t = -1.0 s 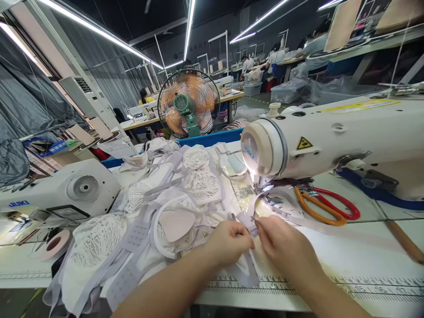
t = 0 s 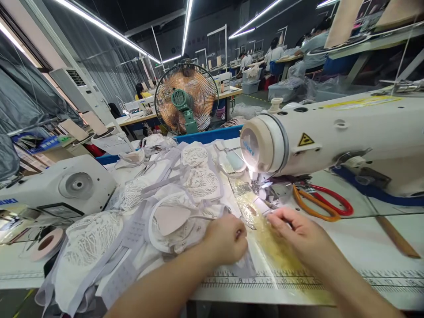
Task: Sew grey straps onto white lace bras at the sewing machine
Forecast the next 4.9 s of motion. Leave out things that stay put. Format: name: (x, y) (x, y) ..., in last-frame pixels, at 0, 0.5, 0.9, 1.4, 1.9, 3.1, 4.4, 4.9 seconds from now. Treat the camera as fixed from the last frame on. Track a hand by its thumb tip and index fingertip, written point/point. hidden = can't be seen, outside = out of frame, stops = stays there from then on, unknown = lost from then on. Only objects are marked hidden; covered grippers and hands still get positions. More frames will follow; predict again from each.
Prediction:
small flat metal blade: (265, 243) (271, 257) (280, 255) (278, 254) (275, 253) (288, 249) hidden hidden
small grey fastener tab: (262, 208) (264, 255) (269, 258) (269, 259) (268, 258) (272, 256) (267, 250) hidden
left hand: (245, 242)/(249, 239) (258, 248)/(258, 247) (262, 254)/(265, 250) (259, 252)/(264, 252) (258, 251)/(263, 252) (262, 252)/(262, 254) (259, 250)/(259, 253) (260, 244)/(262, 251)
right hand: (271, 219)/(276, 233) (275, 255)/(276, 266) (286, 259)/(276, 254) (280, 262)/(277, 270) (281, 256)/(273, 258) (287, 250)/(276, 246) (273, 247)/(278, 259) unknown

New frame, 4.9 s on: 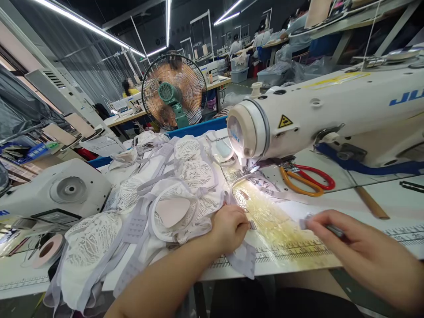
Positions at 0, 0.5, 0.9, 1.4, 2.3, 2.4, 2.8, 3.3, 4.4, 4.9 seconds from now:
white lace bra with grey trim: (187, 216) (187, 217) (186, 221) (185, 230) (189, 227) (189, 226) (189, 227) (191, 225) stops
small flat metal blade: hidden (320, 282) (258, 222) (257, 233) (215, 275) (214, 272) (214, 275) (218, 273) (220, 270) (221, 274)
left hand: (250, 224)/(252, 230) (254, 227)/(260, 212) outside outside outside/(221, 296) outside/(223, 296) outside/(223, 297) outside/(225, 298) outside/(225, 296) outside/(225, 295)

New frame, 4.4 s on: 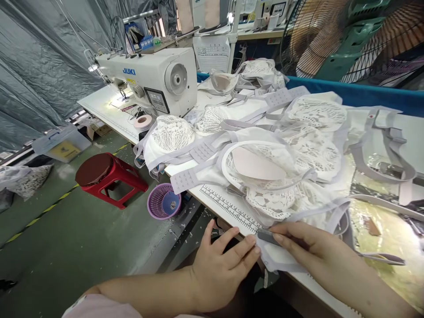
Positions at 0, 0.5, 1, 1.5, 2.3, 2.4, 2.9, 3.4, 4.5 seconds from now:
white lace bra with grey trim: (266, 184) (266, 184) (267, 184) (268, 185) (266, 182) (267, 182) (267, 181) (268, 177) (293, 194)
small flat metal blade: (267, 236) (268, 239) (270, 243) (271, 244) (271, 229) (272, 230) (275, 219) (283, 216) (361, 313)
left hand: (241, 263)/(258, 252) (244, 265)/(259, 252) (246, 267)/(262, 252) (248, 267)/(262, 252) (254, 257)/(262, 236) (254, 258)/(263, 236) (259, 233)/(259, 231) (262, 231)/(261, 229) (358, 311)/(299, 262)
right hand: (273, 235)/(268, 239) (274, 239)/(268, 246) (277, 239)/(271, 248) (278, 241)/(278, 255) (277, 226)/(273, 237) (278, 227)/(276, 239) (281, 219)/(284, 232) (283, 214)/(289, 227) outside

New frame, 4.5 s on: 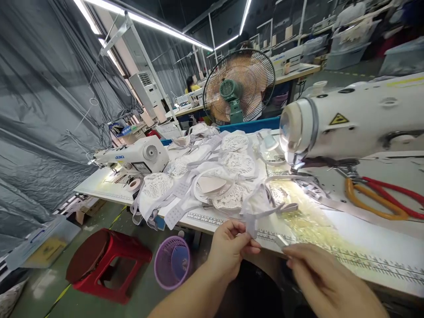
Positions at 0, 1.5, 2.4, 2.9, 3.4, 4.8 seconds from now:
small flat metal blade: (282, 243) hidden (284, 254) (275, 255) (295, 259) (296, 213)
left hand: (257, 232)/(246, 230) (268, 251)/(265, 252) (270, 234)/(260, 235) (271, 237)/(259, 238) (268, 235)/(254, 235) (258, 244)/(255, 240)
right hand: (294, 262)/(285, 255) (280, 248)/(278, 261) (294, 263)/(296, 278) (281, 260)/(285, 272) (303, 259)/(312, 278) (291, 244)/(287, 222)

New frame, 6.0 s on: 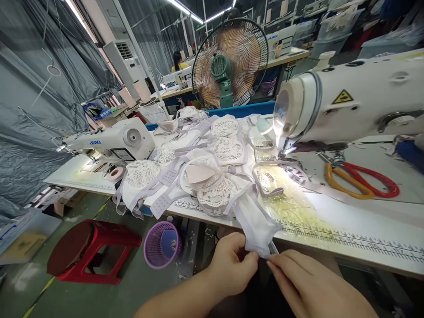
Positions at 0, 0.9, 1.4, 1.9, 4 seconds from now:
left hand: (259, 258)/(250, 260) (257, 248)/(252, 251) (258, 245)/(253, 248) (262, 246)/(256, 248) (253, 230)/(247, 239)

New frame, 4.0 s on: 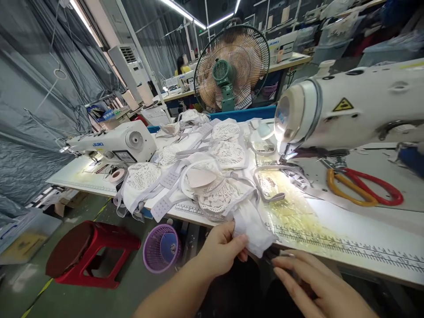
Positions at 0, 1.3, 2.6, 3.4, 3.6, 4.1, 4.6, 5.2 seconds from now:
left hand: (254, 236)/(248, 246) (262, 266)/(265, 254) (252, 243)/(248, 247) (247, 242)/(243, 246) (245, 239)/(240, 243) (246, 241)/(242, 245) (249, 240)/(239, 240) (247, 240)/(242, 241)

